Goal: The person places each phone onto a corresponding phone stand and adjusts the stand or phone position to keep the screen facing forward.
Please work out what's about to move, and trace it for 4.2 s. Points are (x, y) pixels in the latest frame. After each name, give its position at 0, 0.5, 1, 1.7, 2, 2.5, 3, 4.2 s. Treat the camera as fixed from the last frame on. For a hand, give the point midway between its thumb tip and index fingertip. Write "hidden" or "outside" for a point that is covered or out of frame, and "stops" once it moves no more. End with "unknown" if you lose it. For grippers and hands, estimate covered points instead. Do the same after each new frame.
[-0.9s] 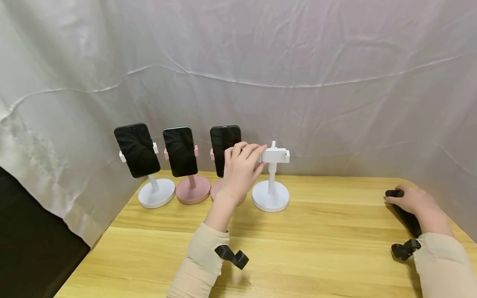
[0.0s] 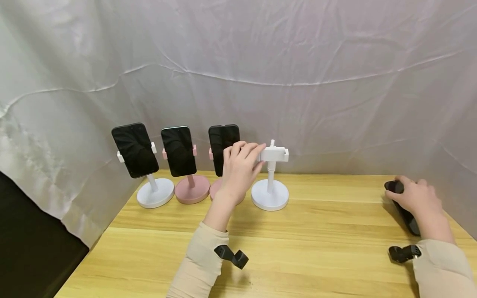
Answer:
black smartphone: (403, 208) (404, 204) (399, 198) (393, 193) (391, 192) (385, 188) (380, 185) (371, 182)
right hand: (392, 182) (393, 177) (388, 172) (381, 169) (378, 168) (373, 165) (368, 163) (357, 162)

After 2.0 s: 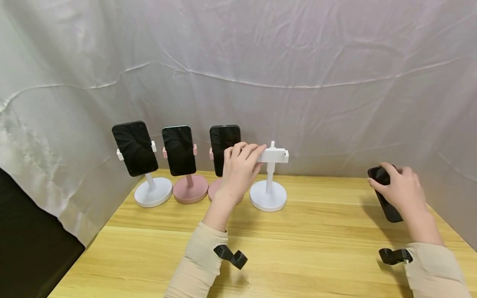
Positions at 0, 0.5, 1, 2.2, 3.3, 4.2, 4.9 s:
black smartphone: (387, 195) (382, 190) (377, 188) (368, 184) (355, 183) (344, 184) (335, 186)
right hand: (375, 170) (370, 167) (365, 166) (355, 164) (343, 166) (333, 168) (324, 171)

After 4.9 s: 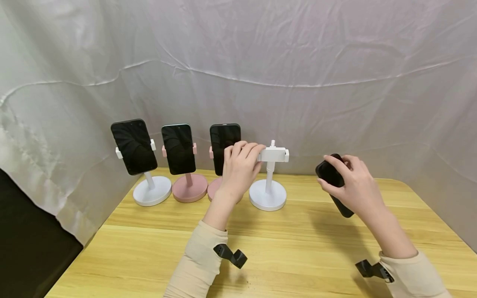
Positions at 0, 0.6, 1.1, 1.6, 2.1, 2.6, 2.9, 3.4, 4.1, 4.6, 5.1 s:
black smartphone: (335, 185) (330, 187) (325, 188) (322, 188) (314, 187) (310, 185) (306, 183) (298, 180) (292, 174) (285, 169) (281, 166)
right hand: (325, 171) (318, 173) (313, 174) (310, 175) (305, 175) (301, 174) (298, 171) (291, 168) (286, 161) (280, 155) (277, 150)

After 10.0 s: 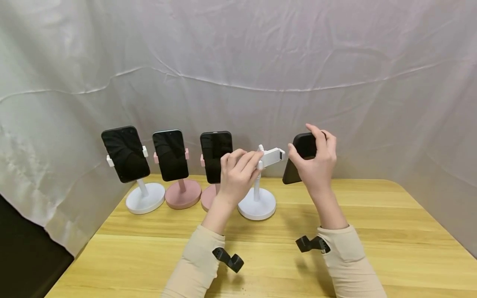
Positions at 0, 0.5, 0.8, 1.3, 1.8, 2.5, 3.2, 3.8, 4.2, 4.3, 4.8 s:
black smartphone: (300, 157) (288, 160) (281, 162) (275, 164) (275, 165) (275, 165) (274, 166) (278, 165) stops
right hand: (299, 136) (284, 141) (276, 145) (270, 147) (268, 148) (268, 147) (267, 147) (270, 146) stops

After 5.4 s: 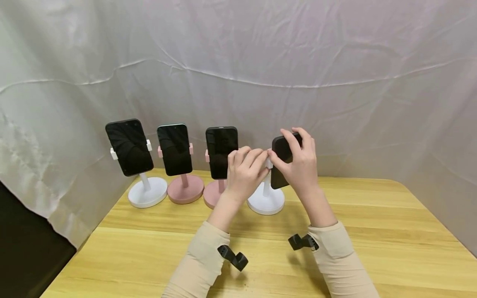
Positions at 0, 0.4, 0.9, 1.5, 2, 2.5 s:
left hand: (268, 158) (268, 157) (268, 158) (269, 163) (273, 169) unknown

